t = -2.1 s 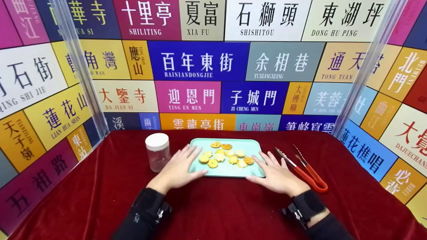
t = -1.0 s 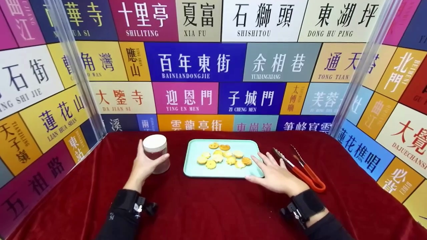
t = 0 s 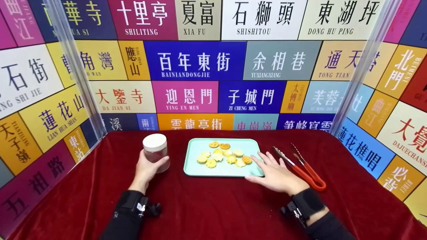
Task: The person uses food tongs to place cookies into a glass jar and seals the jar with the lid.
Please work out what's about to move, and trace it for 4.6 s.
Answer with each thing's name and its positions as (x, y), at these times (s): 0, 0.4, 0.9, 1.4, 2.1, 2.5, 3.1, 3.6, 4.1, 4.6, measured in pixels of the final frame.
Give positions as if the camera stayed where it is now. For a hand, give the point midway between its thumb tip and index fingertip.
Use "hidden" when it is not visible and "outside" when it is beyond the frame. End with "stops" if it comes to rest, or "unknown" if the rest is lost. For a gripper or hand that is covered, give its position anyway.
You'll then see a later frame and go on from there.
clear jar: (157, 159) (157, 159) (160, 156) (184, 156) (215, 176) (219, 180) (219, 183) (221, 184) (224, 185) (225, 186)
white jar lid: (155, 142) (155, 142) (157, 138) (181, 137) (214, 156) (219, 160) (220, 165) (222, 166) (225, 167) (227, 167)
left hand: (163, 149) (162, 150) (166, 147) (191, 145) (224, 164) (228, 167) (228, 171) (230, 173) (232, 174) (234, 175)

